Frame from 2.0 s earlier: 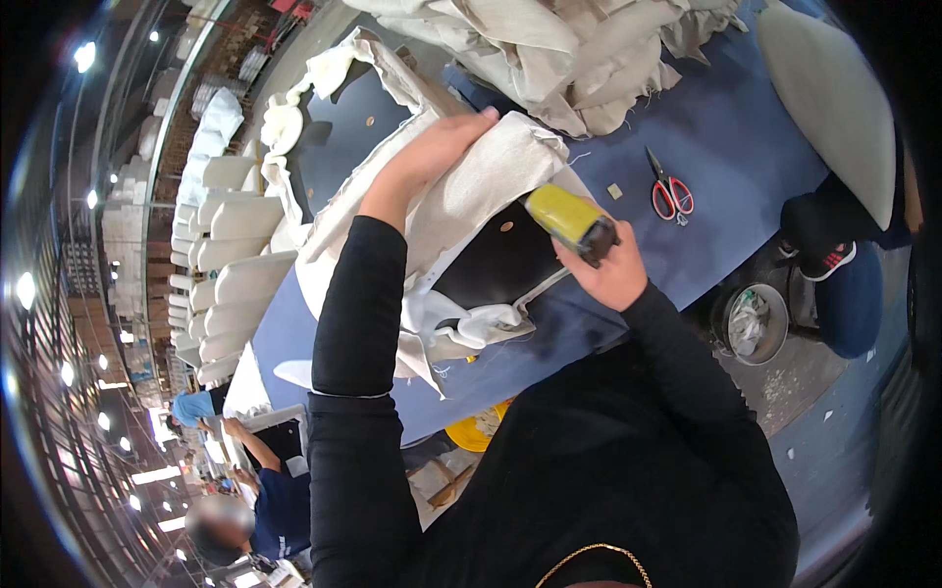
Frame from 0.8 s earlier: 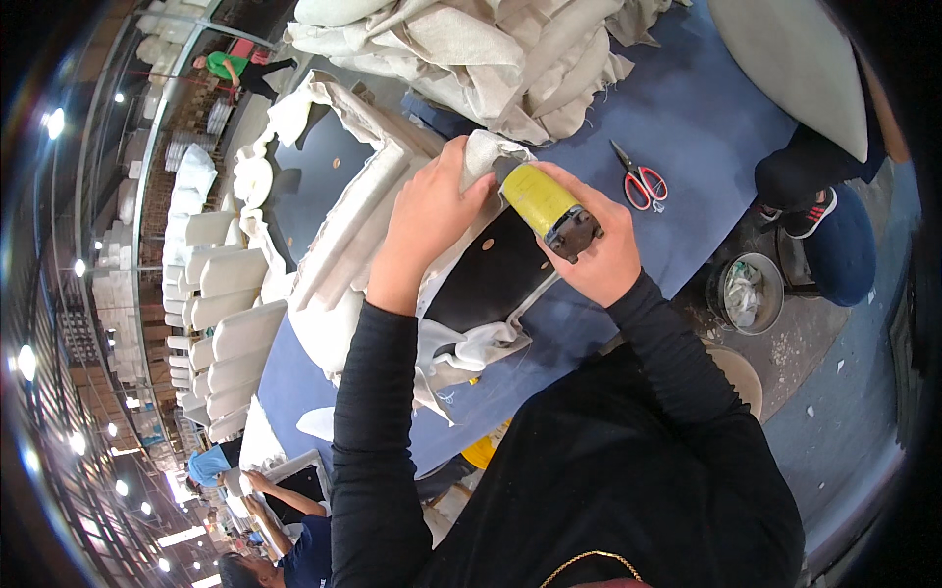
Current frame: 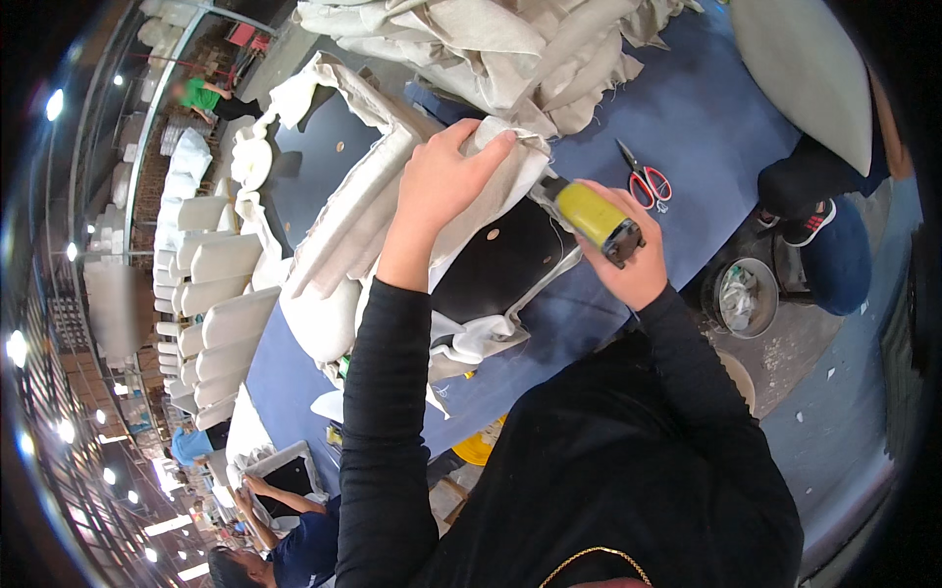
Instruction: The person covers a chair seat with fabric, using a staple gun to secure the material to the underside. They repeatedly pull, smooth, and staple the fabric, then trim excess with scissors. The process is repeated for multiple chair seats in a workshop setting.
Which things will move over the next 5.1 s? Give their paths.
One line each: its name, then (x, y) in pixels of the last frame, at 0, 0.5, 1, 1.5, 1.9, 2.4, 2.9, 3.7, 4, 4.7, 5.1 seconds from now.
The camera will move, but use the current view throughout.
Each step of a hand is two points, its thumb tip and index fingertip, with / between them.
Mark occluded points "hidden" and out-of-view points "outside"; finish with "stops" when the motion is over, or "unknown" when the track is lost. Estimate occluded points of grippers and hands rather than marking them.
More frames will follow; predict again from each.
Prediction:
fabric-covered chair seat: (486, 243) (428, 297) (433, 312) (407, 307) (379, 320) (380, 326) (381, 317) (372, 314) (372, 321) (372, 334) (377, 341)
yellow pneumatic staple gun: (595, 219) (653, 230) (643, 251) (631, 274) stops
yellow-handled screwdriver: hidden hidden (392, 379) (392, 379) (459, 336) (410, 395) (465, 328) (446, 343) (431, 343) (432, 346) (423, 337)
left hand: (510, 138)/(475, 126) (457, 255)/(408, 203) (403, 479)/(406, 460) (300, 543)/(306, 520) (479, 358)/(466, 348) (415, 406)/(402, 385) (450, 382)/(432, 359) (420, 393)/(411, 367) (412, 384)/(386, 362) (413, 384)/(392, 373) (403, 371)/(382, 365)
right hand: (587, 238)/(586, 183) (668, 247)/(664, 213) (417, 235)/(400, 172) (367, 225)/(344, 181) (397, 289)/(366, 219) (410, 288)/(353, 240) (393, 257)/(337, 229) (390, 263)/(338, 235) (394, 277)/(337, 249) (405, 293)/(337, 260) (421, 314)/(336, 278)

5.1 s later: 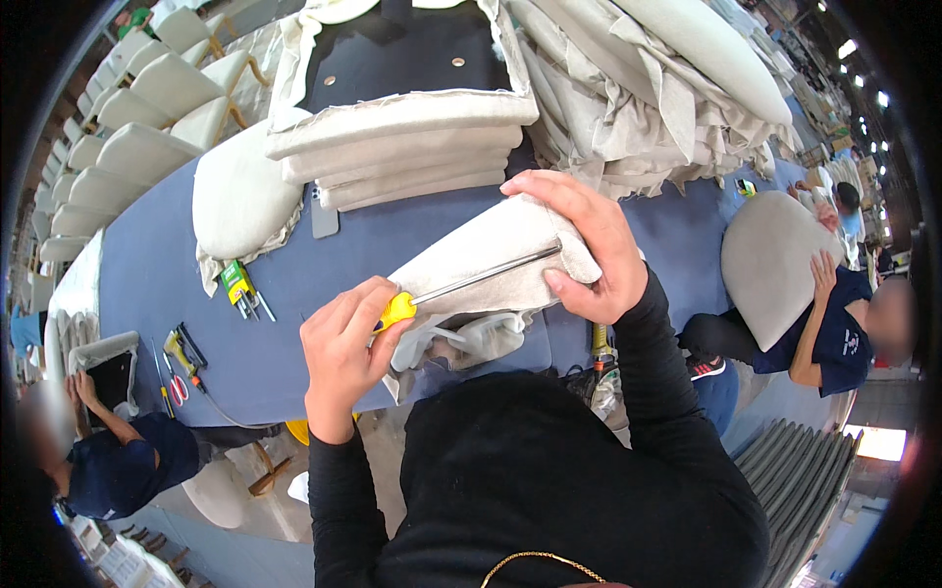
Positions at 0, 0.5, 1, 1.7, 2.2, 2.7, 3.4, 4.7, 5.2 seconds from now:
fabric-covered chair seat: (486, 272) (453, 277) (449, 281) (428, 327) (440, 292) (434, 271) (473, 312) (520, 272) (517, 271)
yellow pneumatic staple gun: (601, 341) (601, 341) (601, 341) hidden hidden hidden hidden (671, 286) (596, 358)
yellow-handled screwdriver: (442, 291) (414, 263) (416, 260) hidden hidden hidden (424, 315) stops
left hand: (407, 317)/(389, 296) (360, 259)/(350, 252) (377, 258)/(356, 247) (383, 350)/(377, 339) (457, 293)/(443, 253) (450, 321)/(460, 296) (494, 352)/(475, 259) (532, 276)/(512, 207) (510, 271)/(494, 205)
right hand: (555, 275)/(520, 179) (530, 277)/(506, 171) (528, 287)/(516, 171) (482, 314)/(449, 261) (484, 248)/(451, 211) (479, 264)/(450, 231) (534, 345)/(505, 331) (648, 305)/(649, 295) (590, 346)/(593, 299)

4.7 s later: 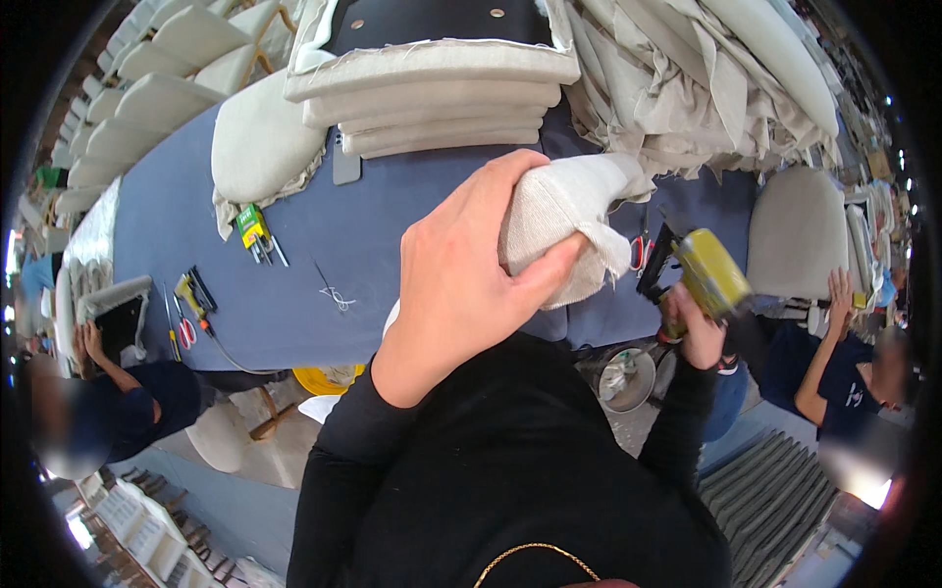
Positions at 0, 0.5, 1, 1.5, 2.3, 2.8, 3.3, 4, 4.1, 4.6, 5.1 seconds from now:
fabric-covered chair seat: (545, 235) (541, 234) (542, 222) (545, 226) (553, 220) (529, 224) (482, 285) (559, 272) (555, 269) (532, 284) (555, 305)
yellow pneumatic staple gun: (701, 275) (636, 349) (629, 350) (689, 337) (690, 338) (673, 322) (565, 293) hidden hidden hidden hidden
left hand: (557, 242)/(542, 162) (533, 233)/(523, 159) (520, 234)/(515, 156) (555, 226)/(538, 152) (568, 219)/(547, 150) (518, 244)/(494, 166) (483, 354)/(489, 281) (532, 415)/(572, 353) (527, 415)/(568, 347) (531, 423)/(575, 358) (514, 442)/(559, 356)
right hand: (674, 291)/(676, 280) (610, 327)/(621, 276) (606, 332)/(615, 275) (682, 288)/(665, 249) (691, 277)/(682, 245) (649, 341)/(650, 289) (627, 240)/(644, 213) (628, 253)/(570, 240) (629, 251)/(568, 240) (636, 273)/(576, 252) (620, 290)/(568, 272)

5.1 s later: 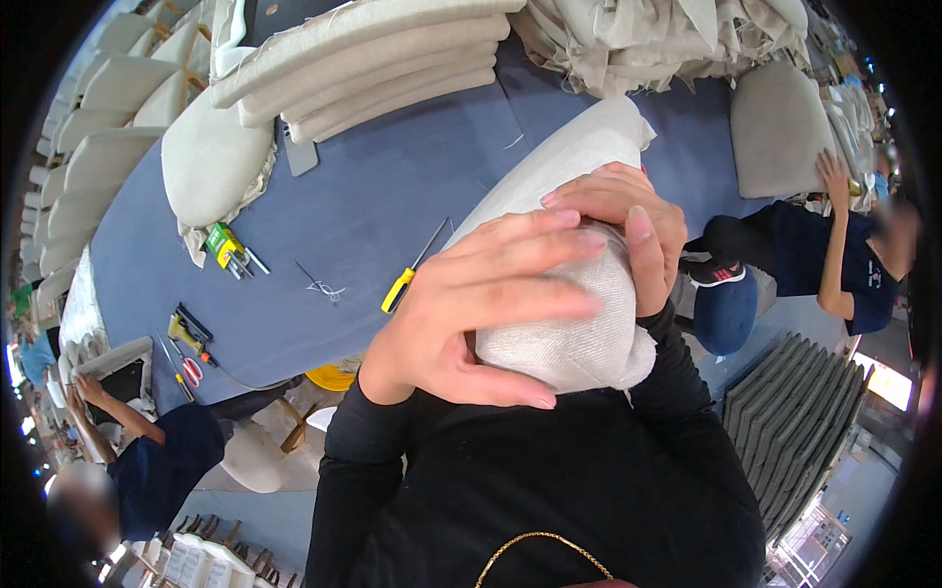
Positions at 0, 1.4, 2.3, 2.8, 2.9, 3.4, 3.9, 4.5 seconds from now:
fabric-covered chair seat: (559, 250) (509, 246) (524, 158) (475, 161) (465, 148) (503, 151) (525, 140) (567, 131)
yellow pneumatic staple gun: hidden hidden (613, 203) (603, 162) (594, 161) (588, 160) (588, 175) (627, 217)
left hand: (546, 414)/(577, 308) (562, 306)/(512, 185) (500, 168)/(484, 74) (489, 12)/(464, 46) (502, 21)/(459, 52) (568, 75)/(513, 36) (560, 83)/(534, 32) (607, 133)/(587, 67)
right hand: (631, 219)/(564, 208) (632, 128)/(553, 109) (592, 228)/(612, 204) (588, 184)/(598, 148) (572, 181)/(589, 131) (565, 172)/(579, 123) (573, 192)/(583, 158) (616, 236)/(638, 210)

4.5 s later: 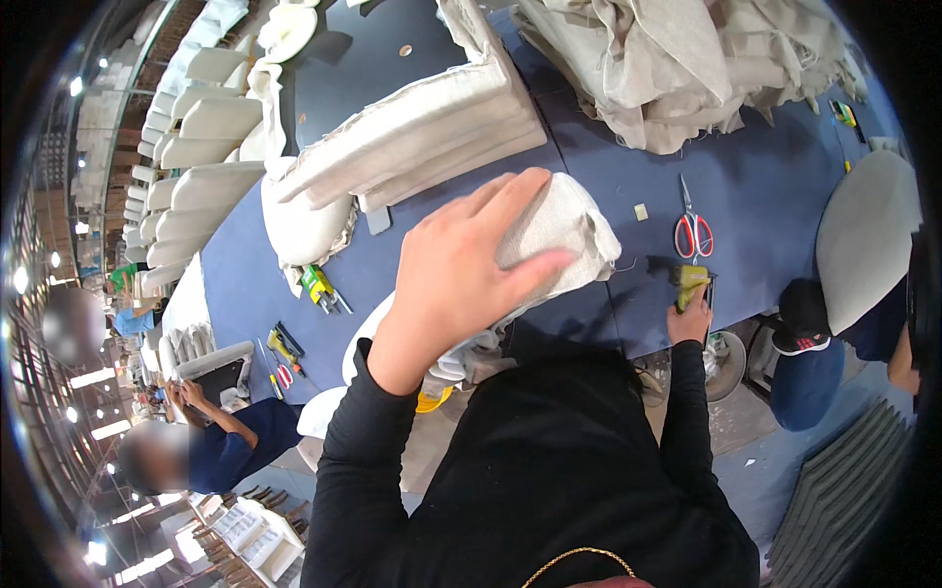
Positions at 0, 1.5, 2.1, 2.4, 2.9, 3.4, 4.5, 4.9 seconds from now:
fabric-covered chair seat: (508, 265) (453, 284) (450, 255) (475, 242) (493, 266) (524, 291) (553, 264) (479, 306)
yellow-handled screwdriver: hidden (463, 319) (507, 317) (509, 290) (465, 328) (436, 354) (419, 333) (433, 322)
left hand: (562, 255)/(538, 179) (460, 340)/(452, 330) (496, 340)/(489, 318) (508, 316)/(496, 296) (466, 339)/(452, 313) (433, 367)/(428, 332) (430, 347)/(423, 348) (417, 327)/(399, 314)
right hand: (678, 305)/(703, 277) (529, 295)/(550, 203) (555, 223)/(552, 150) (596, 211)/(597, 140) (604, 352)/(601, 261) (614, 398)/(620, 311) (590, 349)/(676, 226) (569, 341)/(601, 257)

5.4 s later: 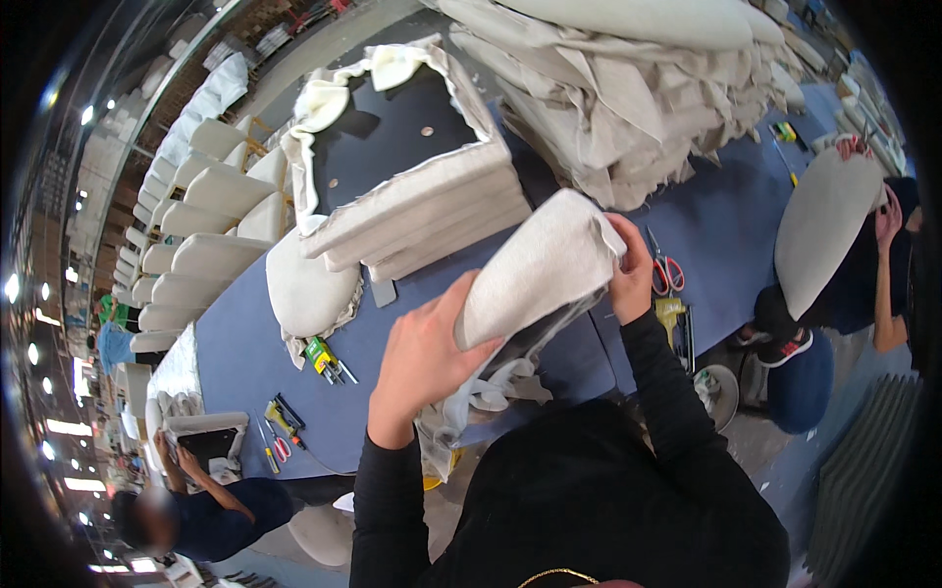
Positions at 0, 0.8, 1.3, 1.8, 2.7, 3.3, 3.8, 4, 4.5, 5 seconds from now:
fabric-covered chair seat: (523, 301) (514, 282) (527, 291) (528, 289) (518, 292) (530, 293) (525, 294) (530, 291) (509, 289) (515, 297)
yellow pneumatic staple gun: (671, 320) (623, 293) (588, 271) (632, 244) (607, 253) (617, 253) (620, 257) (619, 253) (594, 265) (606, 257)
left hand: (495, 343)/(475, 275) (522, 160)/(508, 188) (562, 183)/(549, 150) (569, 209)/(557, 157) (554, 178)/(539, 157) (555, 225)/(586, 165) (549, 232)/(584, 167) (559, 232)/(590, 168) (533, 189)/(521, 165) (545, 225)/(571, 176)
right hand: (592, 258)/(604, 218) (611, 311)/(620, 268) (569, 286)/(575, 240) (612, 255)/(622, 207) (589, 264)/(599, 218) (600, 267)/(612, 218) (600, 274)/(614, 223) (602, 267)/(614, 219) (573, 275)/(583, 235) (583, 266)/(594, 226)

